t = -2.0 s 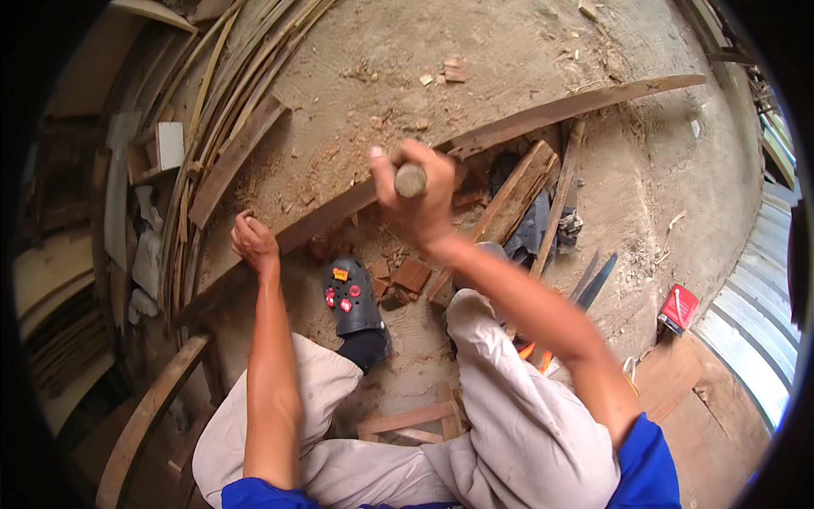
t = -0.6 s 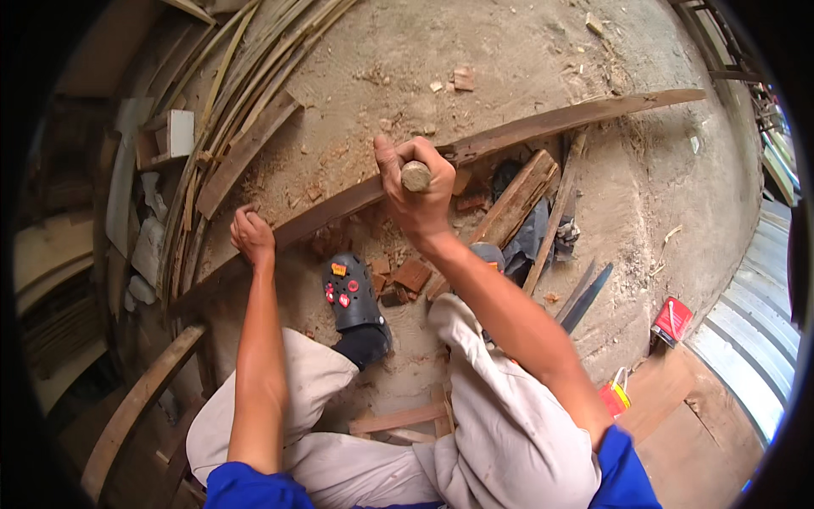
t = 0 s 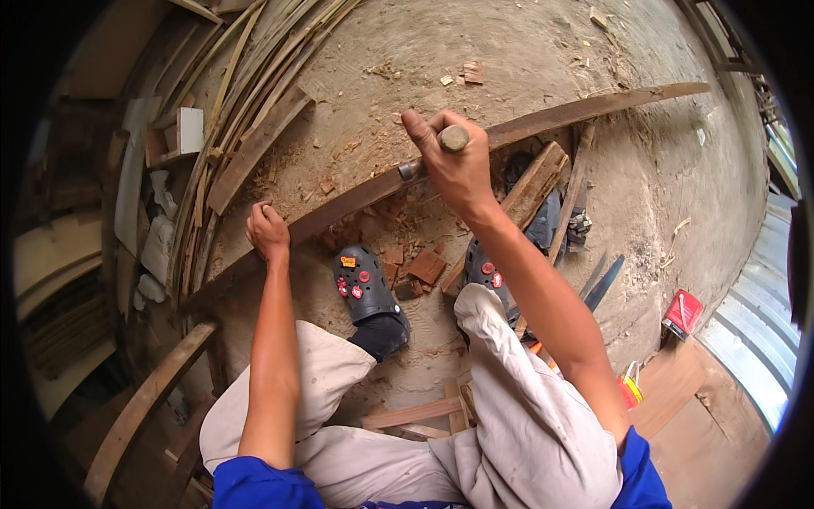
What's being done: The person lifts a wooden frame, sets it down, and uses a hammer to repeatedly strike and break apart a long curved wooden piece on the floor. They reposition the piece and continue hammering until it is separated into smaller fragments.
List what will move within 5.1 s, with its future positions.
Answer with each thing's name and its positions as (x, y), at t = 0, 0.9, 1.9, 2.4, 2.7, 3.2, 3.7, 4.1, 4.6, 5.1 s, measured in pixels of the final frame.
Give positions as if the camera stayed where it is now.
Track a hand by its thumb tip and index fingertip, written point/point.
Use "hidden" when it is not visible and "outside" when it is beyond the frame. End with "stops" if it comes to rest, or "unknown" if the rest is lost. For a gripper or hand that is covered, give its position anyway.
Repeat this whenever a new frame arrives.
claw hammer with wooden handle: (438, 151) (513, 136) (519, 125) (497, 132) (487, 134) (469, 137) (399, 167) (354, 203) (407, 249) (474, 225)
long curved wooden piece with white inlay: (396, 179) (440, 166) (482, 151) stops
left hand: (266, 205)/(267, 204) (380, 215)/(349, 207) (490, 74)/(540, 115) (442, 85)/(515, 128) (431, 94)/(499, 114) (423, 93)/(485, 134) (344, 144)/(364, 141) (306, 184)/(352, 199) (358, 213)/(406, 234) (446, 176)/(490, 220)
right hand: (408, 127)/(427, 155) (508, 86)/(508, 115) (606, 111)/(538, 97) (620, 50)/(581, 30) (554, 23)/(545, 2) (506, 38)/(503, 6) (274, 211)/(260, 129) (483, 134)/(469, 158) (531, 187)/(513, 187) (483, 267)/(506, 217)

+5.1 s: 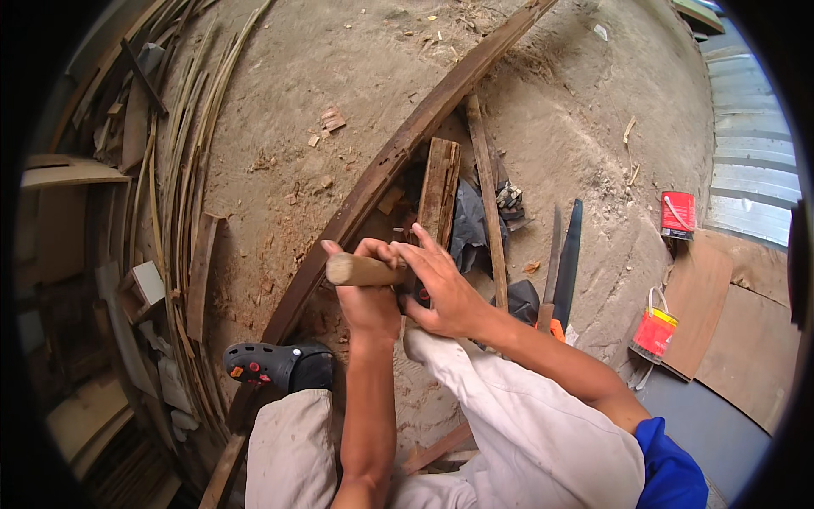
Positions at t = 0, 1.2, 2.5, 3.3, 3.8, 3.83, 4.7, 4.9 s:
claw hammer with wooden handle: (373, 272) (491, 222) (363, 141) (381, 126) (361, 105) (366, 101) (415, 106) (434, 109)
long curved wooden piece with white inlay: (383, 171) (365, 166) (349, 200) (344, 205) (346, 202) (346, 202) (345, 209) (345, 209)
left hand: (320, 246)/(382, 261) (347, 233)/(312, 204) (357, 250)/(309, 225) (358, 247)/(310, 224) (359, 247)/(310, 224) (359, 247)/(310, 224) (363, 246)/(315, 223) (365, 247)/(317, 223)
right hand: (410, 301)/(403, 246) (461, 216)/(465, 229) (340, 150)/(354, 155) (351, 136)/(369, 133) (338, 102)/(364, 115) (341, 97)/(367, 113) (399, 80)/(408, 100) (431, 74)/(430, 95)

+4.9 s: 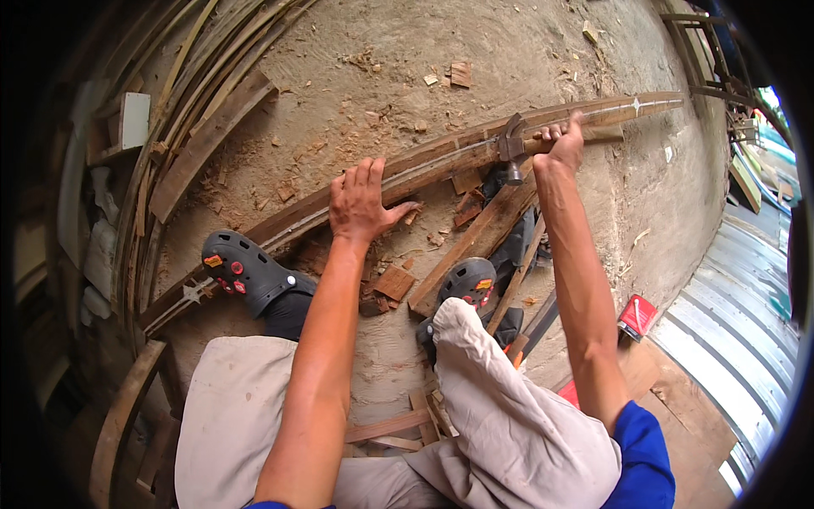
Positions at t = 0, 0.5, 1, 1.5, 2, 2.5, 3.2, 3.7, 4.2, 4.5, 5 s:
claw hammer with wooden handle: (557, 140) (620, 212) (546, 125) (544, 116) (554, 152) (562, 157) (594, 259) (558, 277) (561, 171) (526, 132) (503, 123)
long curved wooden piece with white inlay: (425, 164) (440, 160) (444, 156) (439, 160) (435, 169) (433, 170) (453, 170) (453, 170) (432, 163) (428, 159) (414, 165)
left hand: (413, 208)/(380, 158) (408, 205)/(375, 159) (403, 200)/(371, 157) (404, 202)/(374, 160) (398, 209)/(375, 168) (395, 212)/(376, 168) (440, 222)/(432, 182) (460, 285)/(458, 278) (381, 203)/(349, 156) (368, 207)/(352, 153) (366, 208)/(353, 158)
right hand: (576, 114)/(563, 127) (624, 168)/(618, 203) (526, 108)/(529, 129) (518, 95)/(521, 115) (552, 126)/(547, 135) (566, 126)/(563, 140) (585, 240)/(585, 264) (542, 272)/(552, 288) (536, 158)/(542, 185) (500, 128)/(509, 139) (469, 119)/(479, 126)

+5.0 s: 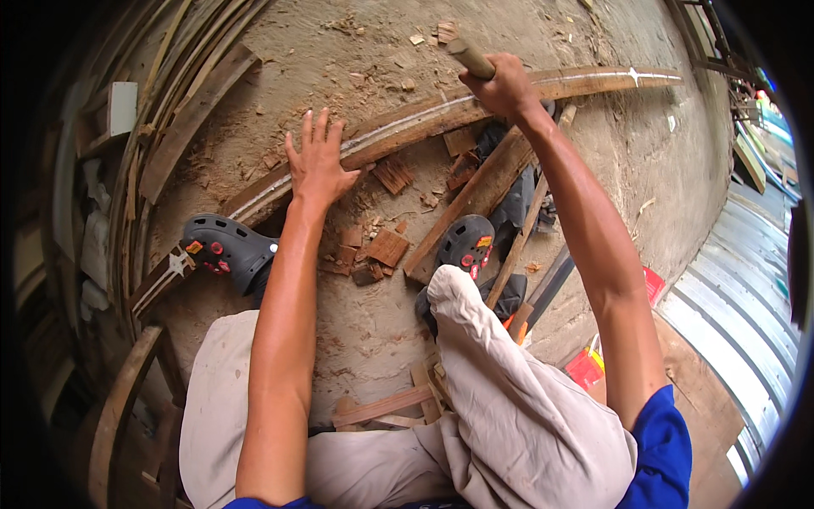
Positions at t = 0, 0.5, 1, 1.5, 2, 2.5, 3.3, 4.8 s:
claw hammer with wooden handle: (493, 76) (516, 62) (517, 90) (514, 78) (514, 74) (549, 83) (504, 86) (527, 80)
right hand: (457, 73)/(468, 81) (483, 61)/(494, 74) (486, 88)/(498, 94) (484, 76)/(498, 85) (490, 62)/(504, 78) (549, 54)/(548, 70) (477, 99)/(486, 93) (503, 74)/(513, 84)

